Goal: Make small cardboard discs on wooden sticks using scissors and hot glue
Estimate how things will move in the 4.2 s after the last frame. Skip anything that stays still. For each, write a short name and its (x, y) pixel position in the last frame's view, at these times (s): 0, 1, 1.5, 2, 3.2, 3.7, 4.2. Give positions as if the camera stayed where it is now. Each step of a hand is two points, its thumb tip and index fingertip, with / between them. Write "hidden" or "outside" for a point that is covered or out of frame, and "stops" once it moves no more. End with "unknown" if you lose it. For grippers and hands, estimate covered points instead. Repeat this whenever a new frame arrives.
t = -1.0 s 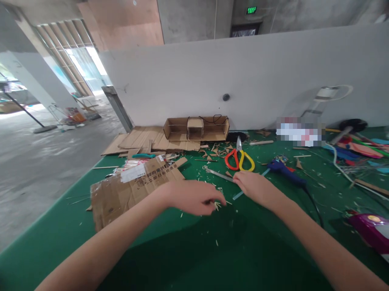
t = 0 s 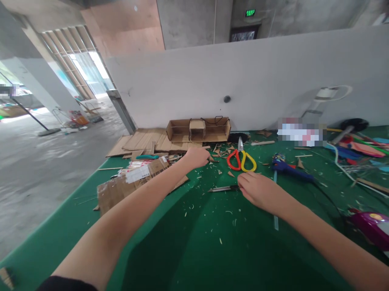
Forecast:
metal utility knife: (227, 188) (247, 172) (250, 173) (253, 175) (236, 181) (238, 182) (241, 183)
left hand: (206, 160)/(206, 160) (178, 192)/(176, 194) unknown
right hand: (244, 188)/(243, 191) (254, 179)/(253, 183) unknown

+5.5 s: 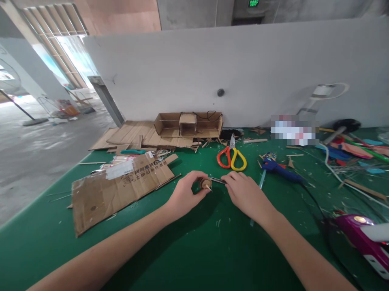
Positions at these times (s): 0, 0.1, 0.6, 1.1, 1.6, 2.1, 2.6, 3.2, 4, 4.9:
metal utility knife: (221, 181) (220, 180) (221, 174) (241, 181) stops
short pale wooden stick: (208, 187) (207, 187) (211, 191) (212, 186) (210, 188) (210, 190) (208, 191) (204, 173) (207, 178) (206, 184)
small cardboard disc: (206, 185) (205, 185) (208, 187) (208, 186) (212, 184) (212, 188) (216, 188) (220, 177) (216, 176) (209, 184)
small cardboard disc: (205, 184) (204, 183) (206, 185) (205, 186) hidden hidden hidden (197, 177) (199, 183) (202, 187)
left hand: (206, 189)/(208, 178) (207, 189)/(206, 179) (205, 194)/(213, 179) (207, 192)/(207, 181) (209, 194)/(209, 183) (208, 198)/(208, 188) (203, 197)/(205, 194) (198, 181)/(201, 173) (201, 186)/(205, 178) (207, 194)/(209, 181)
right hand: (228, 184)/(222, 182) (228, 183)/(222, 183) (226, 178)/(222, 175) (212, 189)/(208, 178) (210, 191)/(207, 179) (210, 196)/(209, 187) (214, 192)/(215, 188) (218, 182)/(218, 173) (216, 183)/(214, 172) (213, 188)/(208, 185)

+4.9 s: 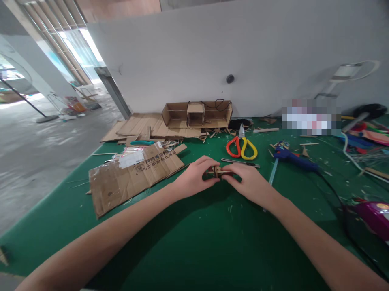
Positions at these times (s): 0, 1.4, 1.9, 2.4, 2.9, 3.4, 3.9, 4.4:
short pale wooden stick: (216, 171) (211, 159) (212, 163) (213, 165) (213, 167) (221, 168) (222, 164) (218, 158)
small cardboard disc: (219, 171) (220, 171) (222, 160) (222, 161) (217, 166) (216, 169) (217, 165) (213, 160)
small cardboard disc: (215, 171) (205, 178) stops
left hand: (218, 180)/(220, 167) (205, 163)/(208, 163) (207, 167)/(209, 167) (207, 169)/(210, 169) (208, 172)/(210, 172) (209, 172)/(208, 179) (213, 170)/(211, 173) (210, 163)/(207, 169)
right hand: (224, 175)/(219, 172) (220, 175)/(219, 170) (226, 159)/(223, 157) (226, 159)/(223, 158) (218, 171)/(219, 164) (217, 177)/(219, 167) (219, 174)/(218, 163) (217, 172)/(216, 163)

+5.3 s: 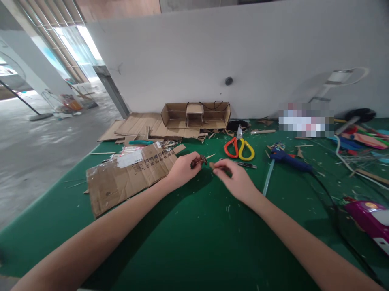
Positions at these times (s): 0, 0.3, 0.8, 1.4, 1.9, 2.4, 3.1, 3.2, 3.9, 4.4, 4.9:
short pale wooden stick: (207, 158) (212, 164) (213, 163) (213, 164) (212, 165) (214, 165) (212, 165) (213, 165) (214, 166) (218, 168) (217, 166)
small cardboard disc: (204, 160) (209, 166) (208, 165) (209, 166) (209, 166) (210, 166) (209, 165) (211, 165) (214, 166) (214, 169) (215, 165)
small cardboard disc: (213, 167) (220, 159) (220, 159) (215, 162) (214, 163) (216, 164) stops
left hand: (200, 163)/(200, 164) (203, 168)/(203, 170) (204, 168)/(201, 171) (205, 169)/(202, 173) (207, 169)/(202, 174) (206, 168)/(205, 169) (206, 167)/(206, 169) (207, 166)/(205, 173) (216, 175)/(220, 163) (217, 166)/(216, 171) (215, 167)/(218, 160)
right hand: (215, 169)/(214, 169) (226, 158)/(225, 159) (226, 158)/(225, 159) (220, 162)/(220, 162) (218, 164)/(217, 164) (216, 168)/(216, 162) (215, 171)/(214, 165) (215, 171)/(214, 165) (219, 165)/(217, 160) (216, 171)/(214, 162) (218, 170)/(216, 161)

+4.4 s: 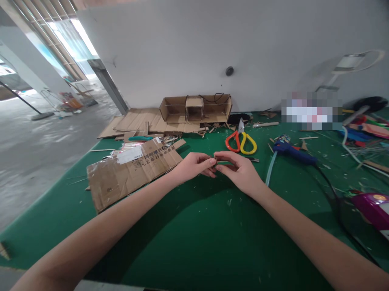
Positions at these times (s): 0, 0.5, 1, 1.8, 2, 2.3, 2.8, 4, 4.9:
small cardboard disc: (216, 162) (217, 160) (216, 161) (217, 158) (217, 157) (216, 156) (217, 161) (223, 159) (223, 158)
left hand: (218, 160)/(217, 166) (215, 161)/(219, 154) (217, 166)/(223, 156) (215, 169)/(220, 155) (214, 165)/(215, 163) (215, 165)/(210, 168) (212, 168)/(207, 171) stops
right hand: (217, 166)/(215, 156) (218, 164)/(216, 155) (218, 166)/(214, 157) (219, 165)/(217, 154) (219, 164)/(218, 155) (218, 163)/(218, 156) (216, 167)/(216, 152) (222, 165)/(221, 153) (245, 152)/(244, 133)

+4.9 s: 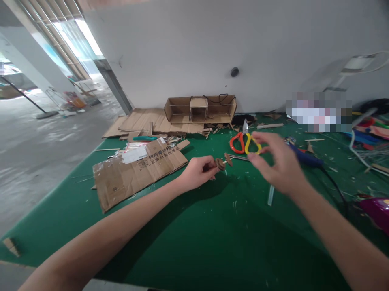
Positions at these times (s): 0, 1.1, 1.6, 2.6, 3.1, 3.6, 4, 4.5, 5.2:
blue hot glue gun: (303, 156) (313, 140) (258, 166) stops
short pale wooden stick: (225, 162) (215, 149) (213, 146) stops
small cardboard disc: (220, 164) (212, 152) stops
small cardboard disc: (229, 159) (218, 146) (216, 143) (217, 144) (217, 144) (217, 144) (217, 143) (216, 143) (214, 143)
left hand: (219, 169)/(212, 171) (213, 157)/(207, 162) (212, 154)/(206, 160) (213, 156)/(206, 161) (213, 156)/(211, 159) (213, 154)/(212, 158) (214, 153)/(214, 156) stops
right hand: (252, 153)/(251, 134) (294, 145)/(297, 154) (239, 174)/(240, 177) (240, 175)/(246, 185) (240, 174)/(247, 185) (241, 174)/(247, 185) (241, 173)/(247, 185) stops

